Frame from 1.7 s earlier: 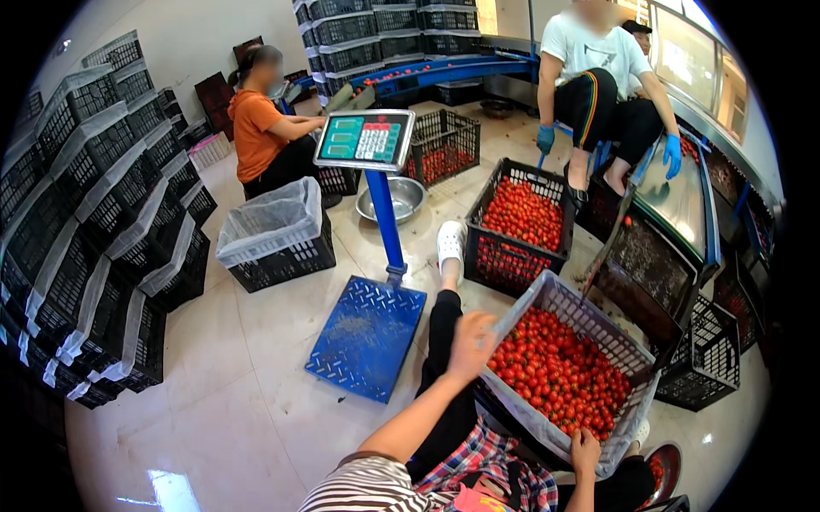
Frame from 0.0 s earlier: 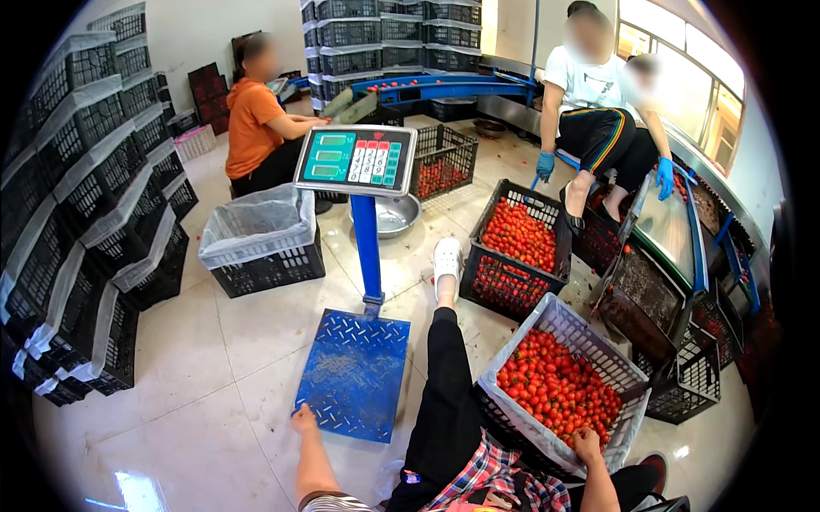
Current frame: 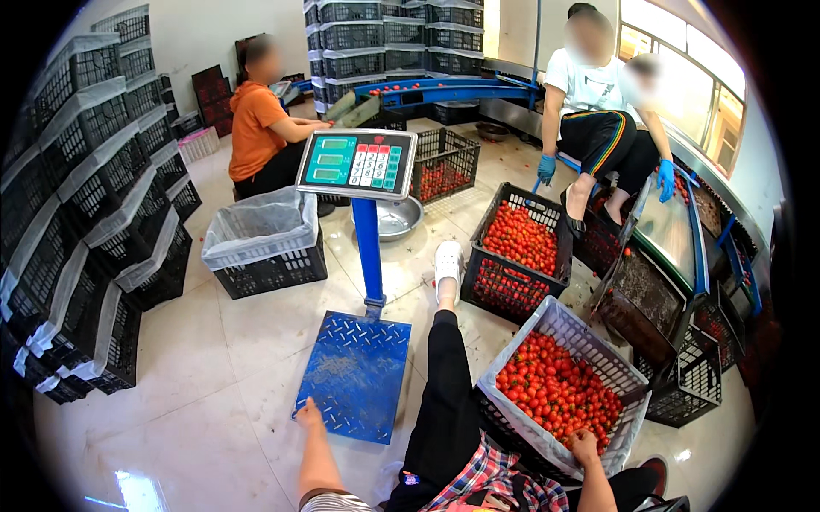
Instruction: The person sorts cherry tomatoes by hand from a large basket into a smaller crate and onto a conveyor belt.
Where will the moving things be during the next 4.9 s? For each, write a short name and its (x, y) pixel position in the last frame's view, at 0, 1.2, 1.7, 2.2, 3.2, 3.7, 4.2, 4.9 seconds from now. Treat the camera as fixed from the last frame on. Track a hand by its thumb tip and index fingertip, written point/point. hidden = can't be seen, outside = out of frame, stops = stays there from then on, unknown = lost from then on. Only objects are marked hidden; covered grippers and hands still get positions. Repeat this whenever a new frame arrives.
blue platform scale with keypad: (374, 300) (409, 299) (409, 299) (409, 299) (409, 299) (409, 299) (409, 299) hidden
left hand: (335, 393)/(342, 404) (415, 225)/(388, 190) (415, 231)/(392, 194) (417, 228)/(398, 191) (414, 213)/(401, 193) (428, 218)/(413, 187) (555, 401)/(564, 390) (532, 407)/(535, 400)
right hand: (588, 444)/(588, 447) (573, 441)/(573, 442) (573, 441)/(573, 443) (572, 441)/(572, 442) (572, 441)/(571, 443) (573, 440)/(573, 442) (573, 441)/(573, 443) (559, 437)/(557, 439)

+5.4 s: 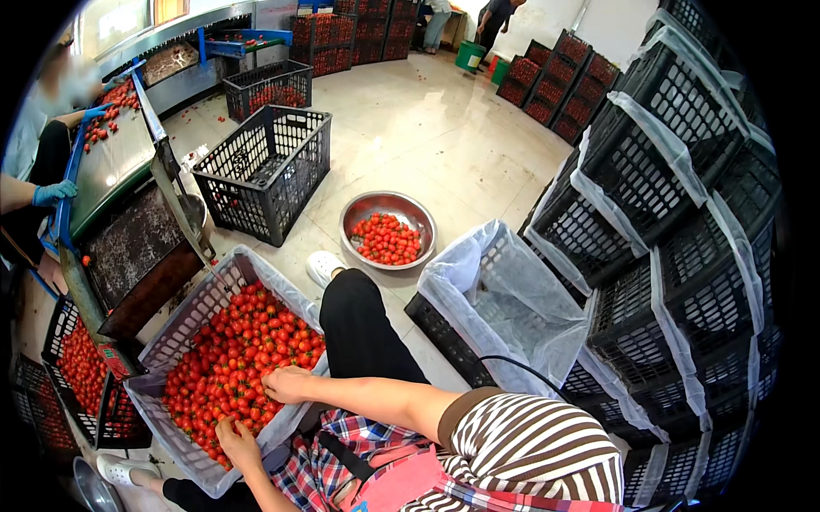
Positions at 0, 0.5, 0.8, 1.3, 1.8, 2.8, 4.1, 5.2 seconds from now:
left hand: (236, 423)/(230, 419) (235, 423)/(231, 420) (238, 422)/(235, 420) (239, 422)/(236, 421) (187, 451)/(181, 447) (159, 488)/(166, 494) (188, 484)/(192, 487) (172, 490)/(179, 494)
right hand: (267, 391)/(272, 389) (267, 390)/(271, 387) (266, 388)/(270, 383) (273, 300)/(287, 309) (344, 284)/(349, 274) (365, 278)/(372, 267) (351, 300)/(352, 281) (347, 260)/(354, 240)

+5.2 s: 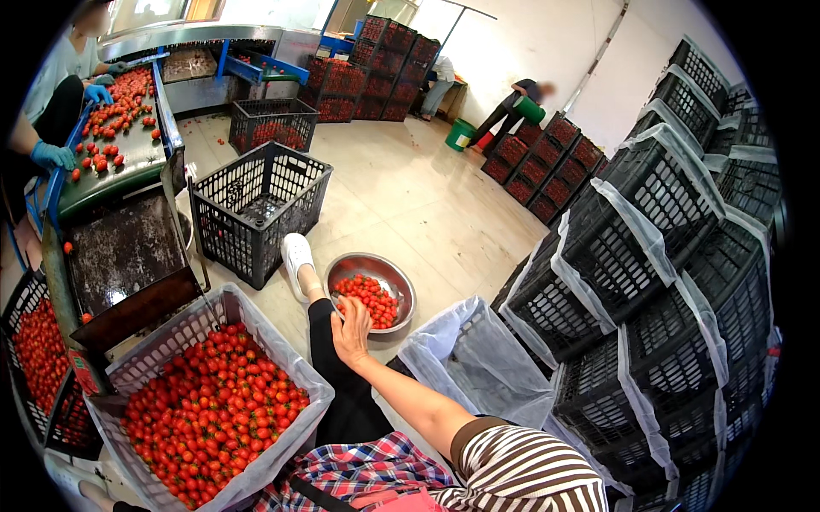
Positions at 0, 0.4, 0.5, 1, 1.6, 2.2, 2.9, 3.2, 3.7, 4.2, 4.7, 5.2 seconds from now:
left hand: outside (121, 511)/outside outside (126, 510)/outside outside (121, 506)/outside (136, 510)/outside (124, 508)/outside (130, 510)/outside (142, 511)/outside (139, 508)/outside (136, 504)/(140, 508)
right hand: (336, 319)/(345, 301) (327, 334)/(333, 314) (330, 330)/(336, 310) (326, 336)/(332, 315) (322, 367)/(321, 345) (322, 344)/(328, 318) (336, 363)/(345, 341) (325, 342)/(334, 320) (327, 362)/(330, 341) (331, 364)/(332, 346) (336, 356)/(339, 340) (334, 353)/(337, 338)

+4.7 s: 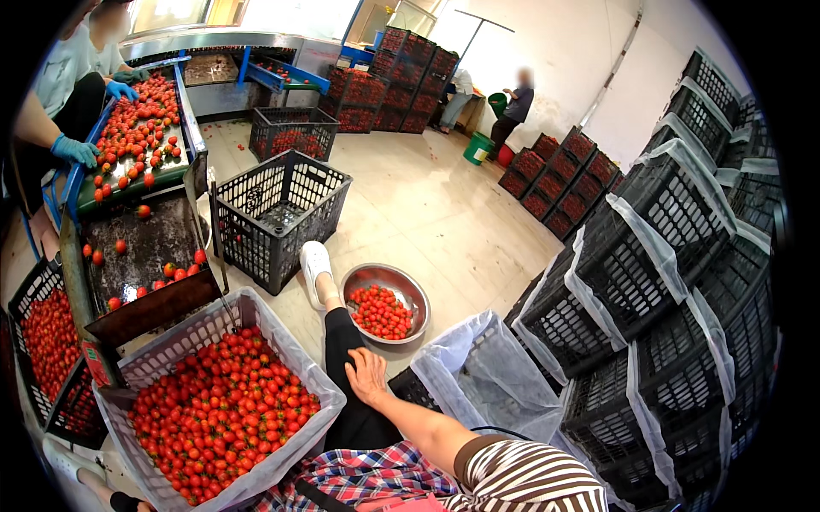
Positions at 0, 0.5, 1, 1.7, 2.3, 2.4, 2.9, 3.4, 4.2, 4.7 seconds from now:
left hand: (138, 500)/(144, 508) (135, 496)/(138, 501) (135, 495)/(145, 508) (152, 500)/(153, 504) (141, 493)/(145, 499) (139, 493)/(143, 499) (113, 481)/(120, 490) (135, 499)/(136, 503) (164, 509)/outside outside
right hand: (347, 364)/(351, 349) (346, 361)/(349, 346) (340, 352)/(343, 338) (335, 370)/(336, 358) (328, 368)/(329, 355) (329, 356)/(330, 344) (336, 370)/(336, 357) (340, 376)/(339, 364) (359, 339)/(359, 330) (285, 286)/(284, 270)

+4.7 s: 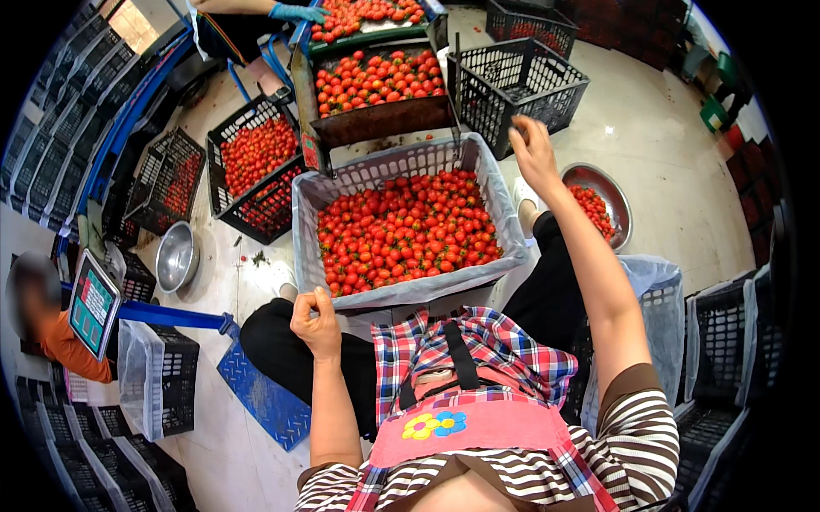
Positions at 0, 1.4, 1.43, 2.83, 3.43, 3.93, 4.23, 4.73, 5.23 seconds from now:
left hand: (318, 289)/(320, 306) (363, 281)/(356, 294) (360, 279)/(354, 292) (407, 122)/(410, 109) (377, 104)/(364, 79) (401, 105)/(393, 87) (412, 126)/(404, 103) (373, 122)/(363, 109) (438, 139)/(440, 124)
right hand: (511, 133)/(513, 121) (440, 202)/(437, 181) (433, 197)/(429, 176) (409, 190)/(409, 159) (410, 184)/(414, 153) (405, 183)/(410, 156) (409, 187)/(414, 160) (419, 189)/(413, 163) (422, 196)/(409, 173)

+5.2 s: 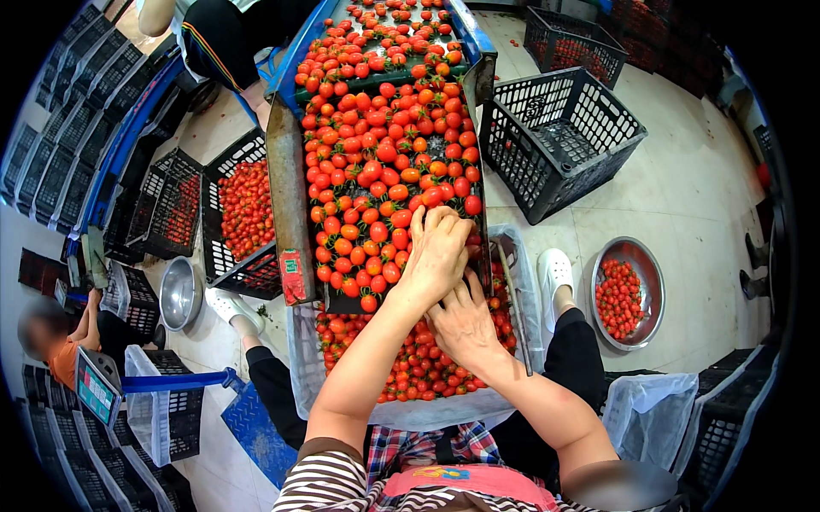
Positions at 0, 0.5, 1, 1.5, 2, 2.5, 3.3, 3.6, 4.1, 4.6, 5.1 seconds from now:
left hand: (464, 247)/(469, 226) (469, 256)/(467, 226) (403, 212)/(357, 165) (387, 233)/(365, 205) (388, 233)/(373, 203) (421, 225)/(415, 211) (370, 229)/(355, 215) (269, 199)/(247, 190) (413, 234)/(382, 199) (367, 207)/(357, 191) (448, 241)/(452, 222)
right hand: (436, 316)/(422, 289) (429, 314)/(425, 294) (419, 310)/(431, 260) (417, 314)/(425, 270) (417, 314)/(430, 267) (422, 309)/(429, 275) (419, 311)/(427, 277) (420, 312)/(428, 278) (424, 309)/(436, 259) (420, 311)/(426, 273) (419, 318)/(424, 284)

